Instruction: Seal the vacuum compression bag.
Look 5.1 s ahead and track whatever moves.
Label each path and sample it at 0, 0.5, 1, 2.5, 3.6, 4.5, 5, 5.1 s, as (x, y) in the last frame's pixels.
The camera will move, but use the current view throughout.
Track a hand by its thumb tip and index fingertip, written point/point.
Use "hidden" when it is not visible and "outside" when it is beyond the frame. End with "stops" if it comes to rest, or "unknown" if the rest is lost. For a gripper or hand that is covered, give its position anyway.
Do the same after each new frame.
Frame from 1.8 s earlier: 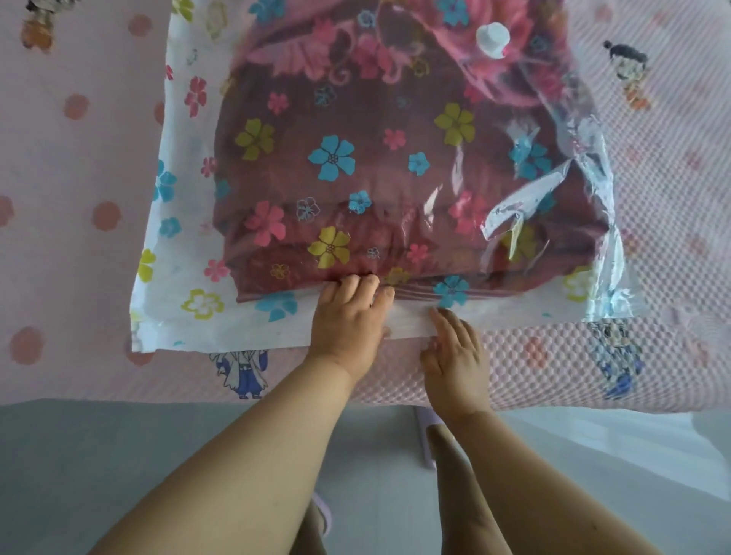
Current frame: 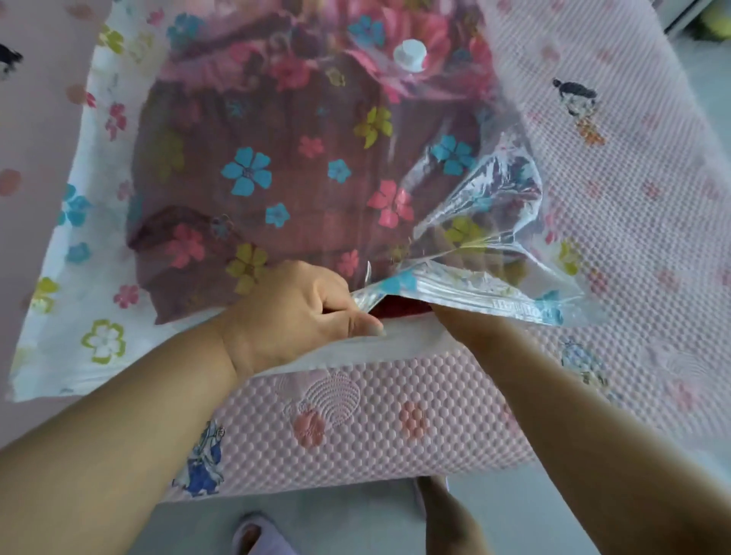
flower-printed vacuum bag with blankets: (314, 120) (316, 116) (305, 122) (270, 224) (267, 234) (289, 223) (299, 208) (298, 208)
left hand: (388, 324)/(328, 336) (355, 329)/(352, 358) (141, 312)/(135, 334) (65, 423)/(56, 460) (67, 437)/(61, 492) (81, 440)/(77, 477) (121, 436)/(115, 475) (123, 444)/(109, 490)

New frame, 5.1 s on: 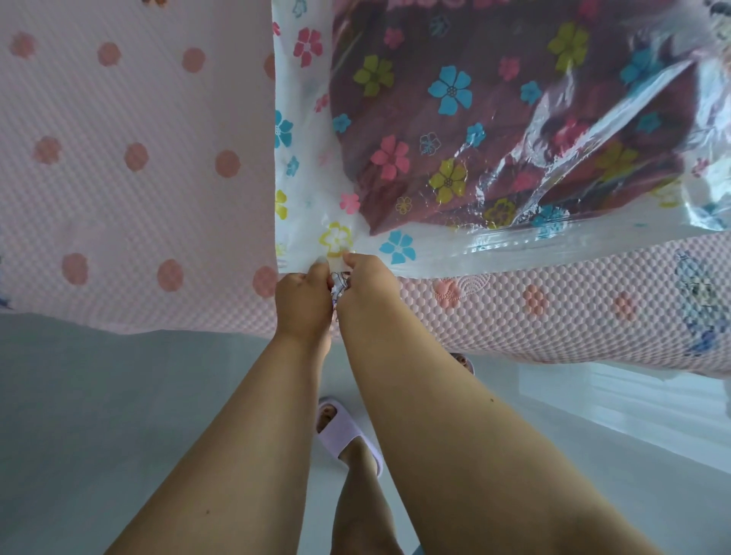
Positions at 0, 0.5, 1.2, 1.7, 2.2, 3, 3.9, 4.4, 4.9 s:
flower-printed vacuum bag with blankets: (520, 69) (514, 71) (510, 75) (501, 74) (497, 71) (487, 63) (489, 80) (503, 78) (494, 79)
left hand: (323, 270)/(333, 289) (319, 267)/(327, 283) (369, 246)/(376, 245) (358, 244)/(359, 242) (427, 220)/(408, 251) (474, 224)/(457, 238) (466, 245)/(456, 239) (387, 237)/(404, 266) (385, 240)/(388, 267)
right hand: (333, 259)/(328, 267) (371, 249)/(376, 265) (379, 251)/(377, 257) (414, 245)/(405, 261) (482, 218)/(459, 246) (621, 218)/(596, 231) (641, 255)/(620, 261) (400, 251)/(401, 266) (427, 255)/(427, 266)

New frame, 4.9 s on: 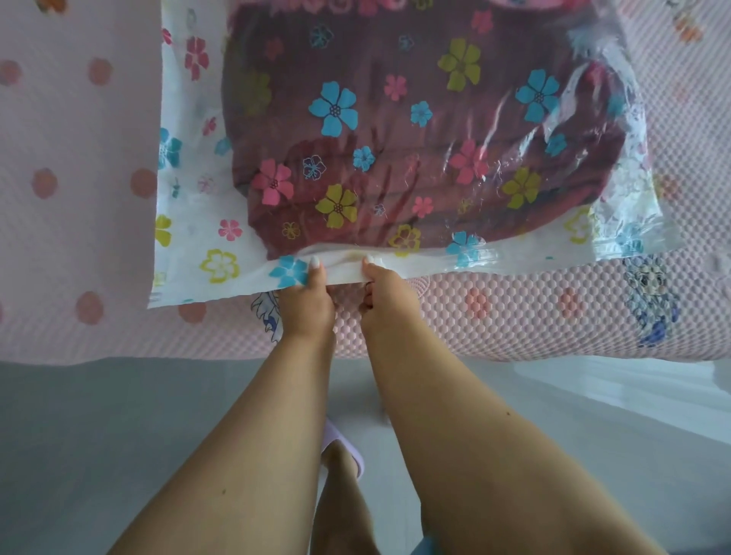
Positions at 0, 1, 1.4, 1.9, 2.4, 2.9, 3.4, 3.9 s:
flower-printed vacuum bag with blankets: (405, 74) (405, 74) (404, 75) (409, 65) (408, 72) (398, 66) (422, 66) (428, 69)
left hand: (311, 254)/(323, 280) (309, 257)/(319, 284) (308, 258)/(316, 286) (315, 255)/(321, 283) (495, 239)/(479, 259) (469, 252)/(460, 268) (560, 248)/(553, 263) (537, 250)/(526, 264)
right hand: (358, 267)/(357, 279) (409, 253)/(412, 266) (448, 249)/(453, 264) (491, 248)/(487, 259) (494, 247)/(489, 255) (555, 253)/(564, 261) (550, 256)/(554, 264) (583, 253)/(585, 272)

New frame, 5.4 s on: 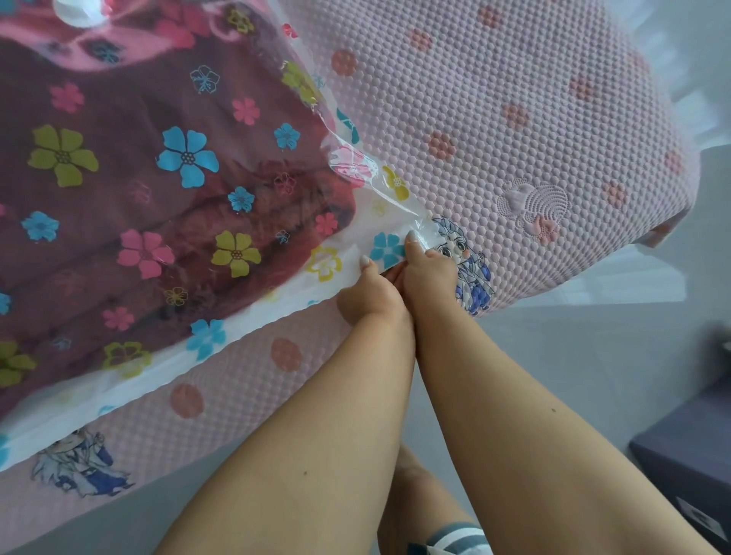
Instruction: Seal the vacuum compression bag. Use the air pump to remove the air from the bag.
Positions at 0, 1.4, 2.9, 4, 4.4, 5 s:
flower-printed vacuum bag with blankets: (97, 137) (78, 89) outside stops
left hand: (374, 259)/(384, 267) (217, 307)/(242, 325) unknown
right hand: (408, 234)/(411, 266) (331, 286)/(327, 286) outside unknown

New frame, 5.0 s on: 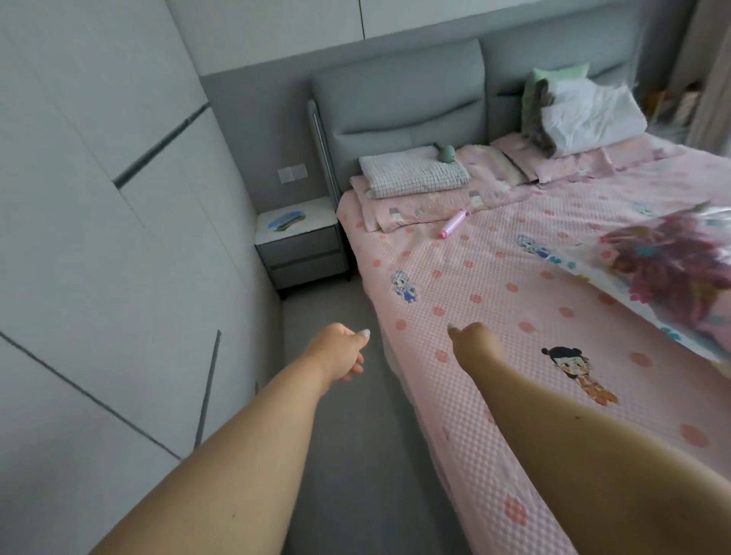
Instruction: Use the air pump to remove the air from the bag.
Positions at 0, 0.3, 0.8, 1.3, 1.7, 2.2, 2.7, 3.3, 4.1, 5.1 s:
pink hand air pump: (453, 223) (453, 223) (453, 223) (453, 223) (454, 223) (466, 226) (545, 234) (550, 235) outside outside
left hand: (366, 330)/(361, 344) (362, 273)/(357, 283) (421, 224)/(414, 226) (446, 225)/(445, 220) (448, 236)/(452, 232) (463, 231)/(467, 231) (507, 223)/(508, 231) (511, 256)/(512, 272) outside outside
right hand: (457, 330)/(459, 344) (434, 287)/(438, 305) (473, 221)/(476, 240) (496, 230)/(492, 242) (483, 247)/(481, 258) (495, 252)/(489, 262) (530, 216)/(525, 233) (529, 229)/(532, 231) outside outside

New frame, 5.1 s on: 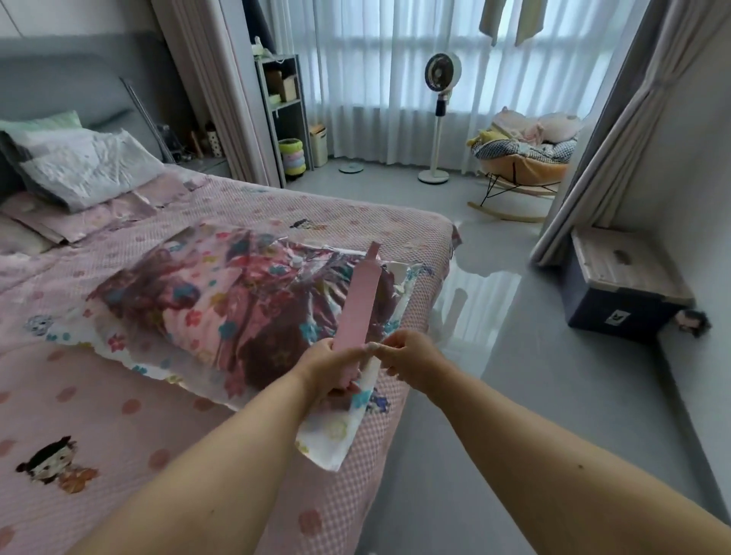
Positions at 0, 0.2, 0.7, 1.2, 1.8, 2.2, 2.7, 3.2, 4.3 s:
pink hand air pump: (358, 311) (333, 253) (294, 203) (273, 227) (257, 254) (247, 255) (254, 252) (260, 249) (259, 217)
white round valve cap: hidden (297, 260) (297, 260) (297, 260) (293, 263) (294, 263) (296, 259) (306, 237) hidden
left hand: (373, 345)/(361, 351) (339, 255)/(341, 286) (325, 217)/(318, 231) (312, 246)/(297, 246) (294, 267)/(281, 269) (287, 270)/(272, 269) (292, 265)/(276, 267) (297, 264)/(283, 262) (290, 243)/(280, 240)
right hand: (365, 344)/(375, 359) (366, 275)/(374, 290) (334, 223)/(348, 227) (312, 232)/(318, 239) (293, 260)/(292, 252) (297, 268)/(284, 263) (300, 261)/(286, 264) (308, 248)/(298, 245) (275, 218)/(263, 214)

